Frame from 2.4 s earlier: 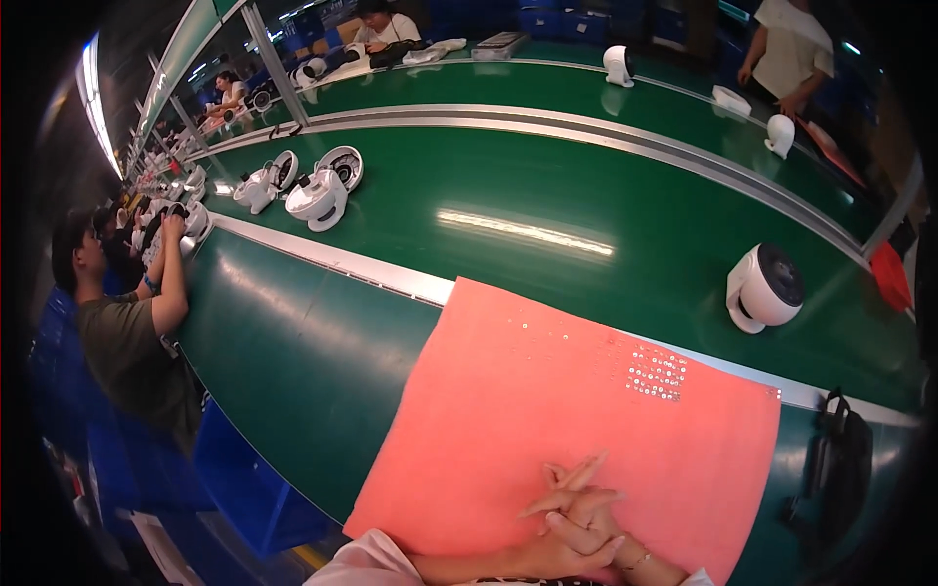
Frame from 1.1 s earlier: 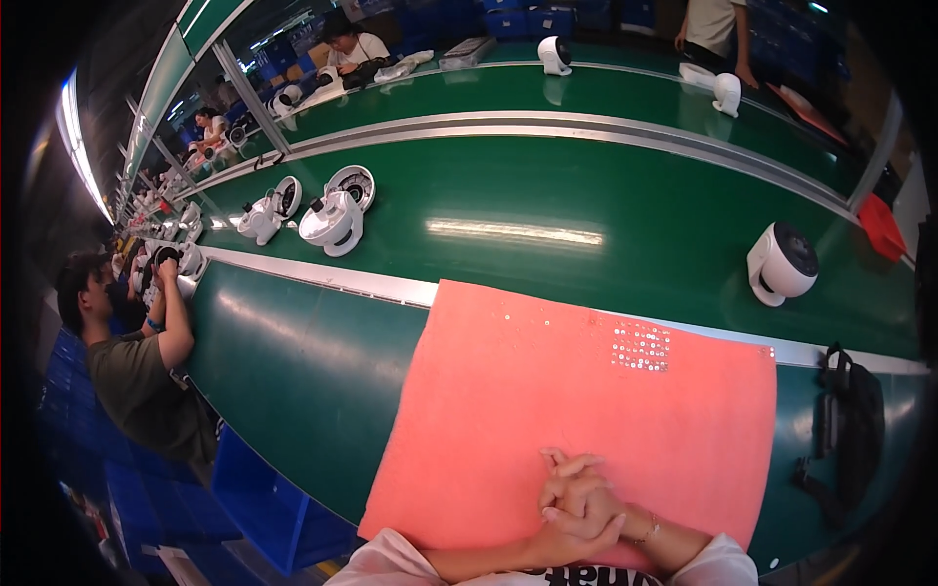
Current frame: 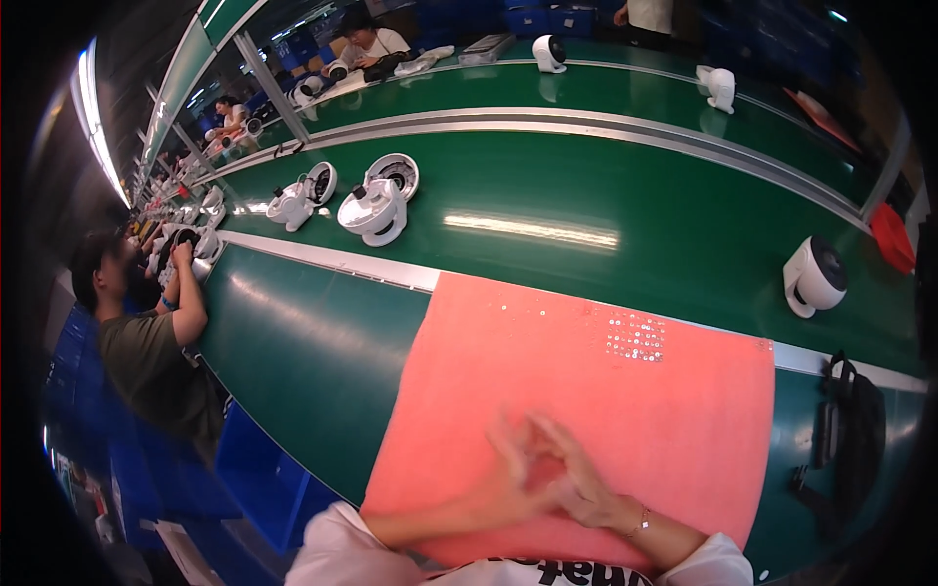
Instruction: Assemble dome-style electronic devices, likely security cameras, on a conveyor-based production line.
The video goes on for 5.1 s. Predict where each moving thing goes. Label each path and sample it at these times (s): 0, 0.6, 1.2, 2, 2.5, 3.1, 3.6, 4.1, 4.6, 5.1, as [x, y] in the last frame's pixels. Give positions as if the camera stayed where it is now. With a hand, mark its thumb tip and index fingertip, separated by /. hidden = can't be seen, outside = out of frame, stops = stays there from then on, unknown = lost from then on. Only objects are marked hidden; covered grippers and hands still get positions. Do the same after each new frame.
white dome camera with black face: [377, 202] [375, 202] [476, 343] [458, 537] [467, 487] [468, 468] [457, 487] [456, 487] [450, 480] [447, 453]
left hand: [564, 474]/[509, 401] [368, 219]/[363, 226] [385, 282]/[406, 300] [537, 446]/[499, 455] [436, 499]/[436, 482] [461, 492]/[418, 479] [455, 515]/[408, 500] [445, 513]/[394, 499] [434, 508]/[381, 492] [466, 508]/[446, 407]
right hand: [541, 488]/[541, 423] [530, 472]/[528, 430] [557, 454]/[542, 418] [557, 581]/[541, 525] [530, 505]/[549, 464] [531, 434]/[574, 446] [490, 535]/[494, 474] [483, 536]/[450, 517] [466, 541]/[441, 510] [473, 482]/[501, 395]

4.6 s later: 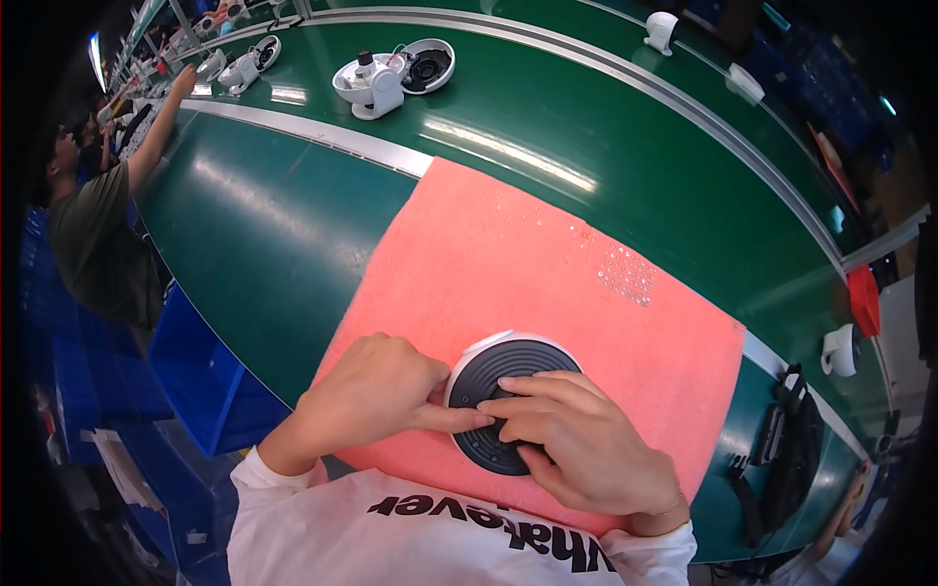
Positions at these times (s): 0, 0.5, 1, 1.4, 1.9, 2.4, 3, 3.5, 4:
white dome camera with black face: [513, 400] [541, 374] [800, 330] [824, 311] [726, 199] [742, 226] stops
white dome camera with black face: [391, 78] [391, 78] [391, 78] [391, 78] [391, 78] [517, 95] [609, 176] [783, 385] [545, 432]
left hand: [480, 425]/[419, 404] [517, 427]/[505, 321] [577, 310]/[587, 204] [596, 173]/[619, 171] [633, 131]/[607, 144] [434, 95]/[445, 115] [431, 111]/[449, 142] [417, 136]/[457, 161] [573, 335]/[533, 356]
right hand: [517, 461]/[503, 431] [540, 405]/[570, 320] [639, 347]/[694, 235] [650, 273]/[712, 230] [634, 271]/[640, 241] [627, 275]/[621, 266] [649, 283]/[673, 233] [660, 320]/[668, 323] [643, 478]/[619, 387]

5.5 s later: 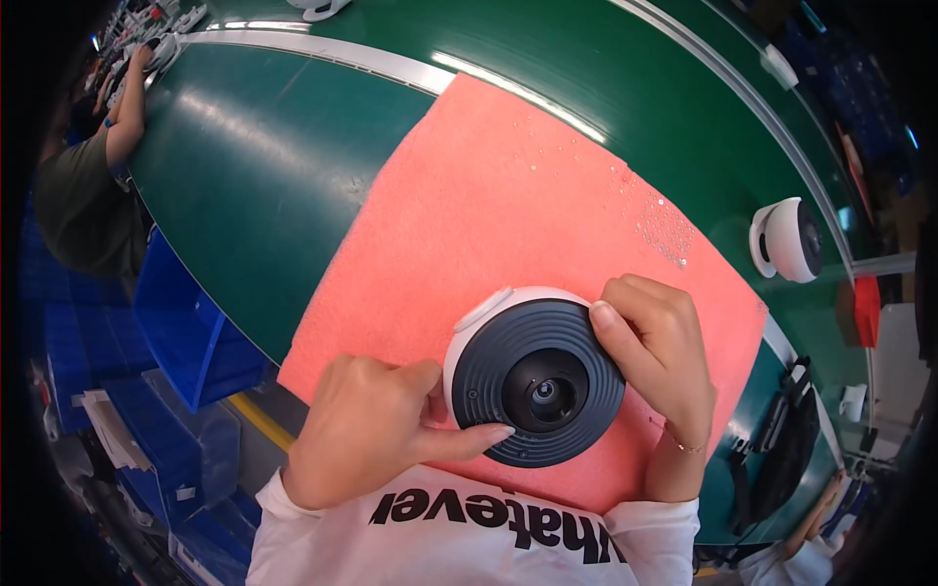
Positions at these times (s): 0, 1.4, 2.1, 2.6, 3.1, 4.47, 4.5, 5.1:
white dome camera with black face: [533, 375] [525, 370] [676, 293] [771, 195] [655, 78] [767, 118] stops
white dome camera with black face: [319, 7] [319, 7] [319, 7] [319, 7] [319, 7] [595, 119] [603, 121] [523, 400]
left hand: [493, 434]/[420, 411] [471, 414]/[414, 392] [576, 368]/[597, 177] [596, 86]/[616, 94] [621, 43]/[592, 65] [421, 24]/[455, 66] [423, 23]/[460, 68] [567, 310]/[555, 311]
right hand: [589, 314]/[612, 329] [552, 373]/[576, 271] [663, 354]/[706, 223] [650, 245]/[756, 185] [556, 261]/[584, 212] [653, 246]/[657, 213] [660, 249]/[658, 228] [595, 365]/[588, 275]

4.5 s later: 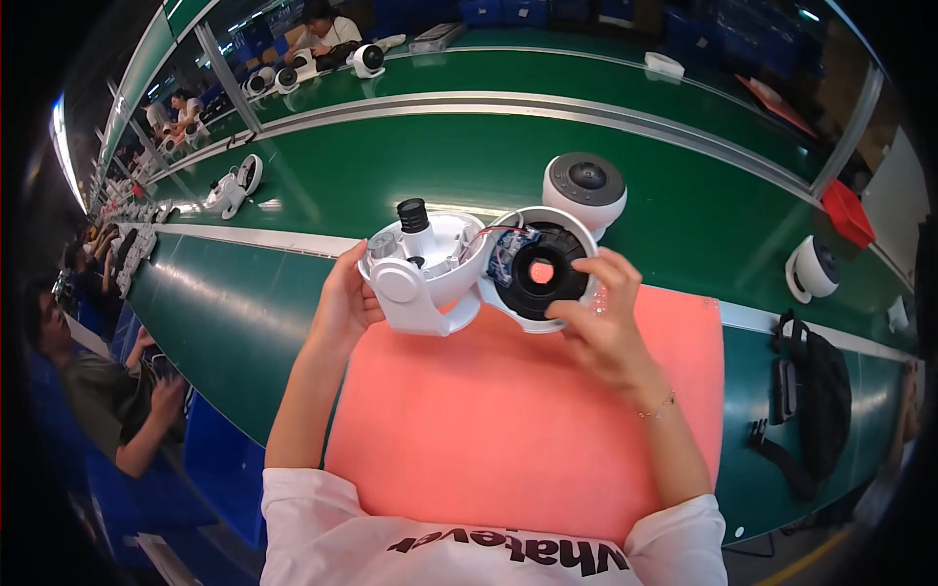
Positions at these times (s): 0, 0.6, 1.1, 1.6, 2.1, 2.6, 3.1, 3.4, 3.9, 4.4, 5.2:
white dome camera with black face: [476, 270] [446, 441] [372, 413] [354, 403] [352, 404] [364, 403] [375, 409] [374, 411] [385, 420] [395, 419] [398, 316]
left hand: [357, 240]/[395, 256] [515, 397]/[519, 400] [395, 451]/[394, 438] [418, 512]/[401, 442] [418, 482]/[418, 430] [419, 471]/[375, 453] [409, 468]/[386, 447] [411, 465]/[383, 445] [417, 465]/[373, 464] [414, 470]/[372, 458] [464, 407]/[442, 280]
right hand: [575, 324]/[557, 314] [493, 419]/[483, 372] [466, 407]/[491, 380] [463, 420]/[495, 392] [453, 415]/[482, 395] [454, 389]/[501, 393] [452, 397]/[491, 385] [442, 474]/[424, 437] [441, 482]/[405, 439] [456, 477]/[422, 423] [484, 376]/[520, 278]

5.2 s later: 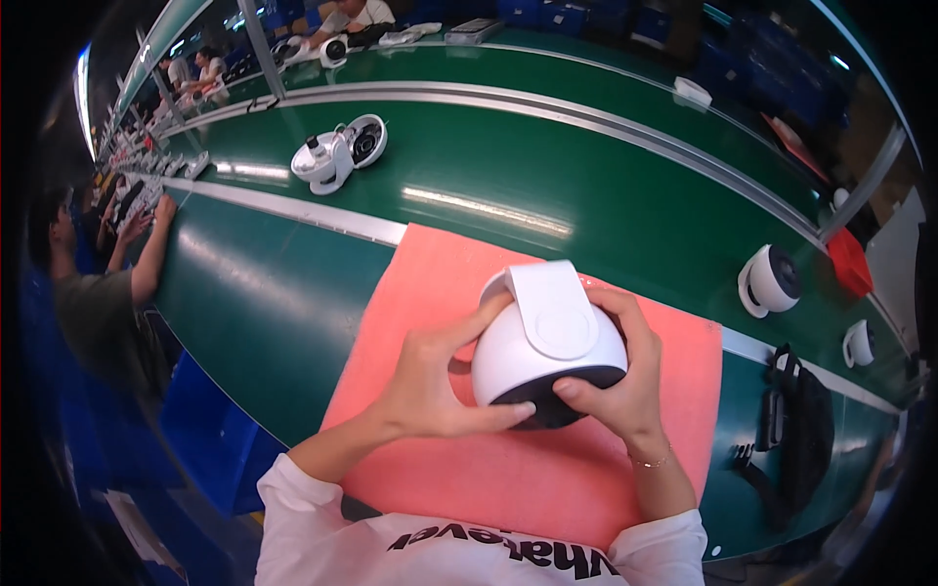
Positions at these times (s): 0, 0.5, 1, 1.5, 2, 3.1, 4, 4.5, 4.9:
white dome camera with black face: [547, 347] [685, 306] [639, 238] [656, 273] stops
white dome camera with black face: [339, 152] [339, 152] [339, 152] [339, 152] [390, 162] [482, 327] [490, 435] [462, 426] [459, 421]
left hand: [521, 409]/[509, 289] [480, 264]/[533, 251] [520, 188]/[546, 210] [426, 160]/[412, 169] [353, 177]/[348, 176] [361, 217]/[382, 218] [410, 372]/[420, 372] [467, 470]/[430, 450] [468, 464]/[416, 463]
right hand: [546, 383]/[584, 297] [553, 345]/[621, 259] [555, 314]/[618, 257] [538, 345]/[550, 306] [543, 348]/[553, 311] [574, 390]/[561, 390] [561, 454]/[565, 394] [528, 403]/[543, 388] [507, 361]/[541, 378]

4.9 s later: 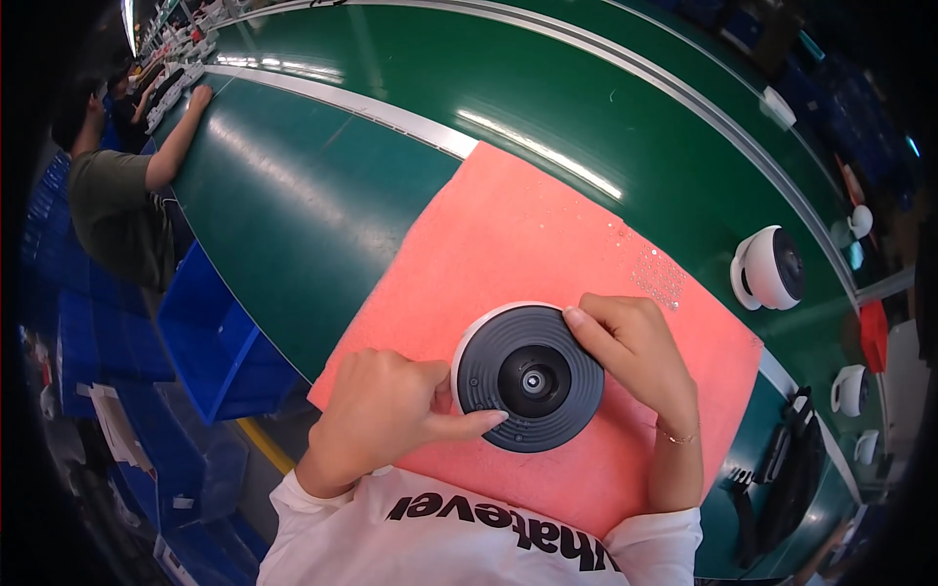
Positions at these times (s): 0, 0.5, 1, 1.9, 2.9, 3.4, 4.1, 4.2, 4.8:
white dome camera with black face: [528, 377] [518, 373] [520, 367] [618, 326] [772, 354] [793, 329] [765, 301] [751, 289] [779, 279]
left hand: [492, 421]/[429, 406] [484, 419]/[424, 397] [480, 413]/[423, 401] [535, 387]/[524, 254] [616, 372]/[642, 246] [616, 214]/[634, 211] [588, 164]/[639, 181] [585, 167]/[635, 181] [616, 183]/[650, 206]
right hand: [570, 313]/[596, 342] [533, 410]/[538, 370] [553, 333]/[561, 311] [573, 354]/[609, 254] [638, 371]/[695, 284] [663, 303]/[728, 238] [623, 308]/[725, 256] [620, 305]/[721, 252] [721, 272]/[716, 240]

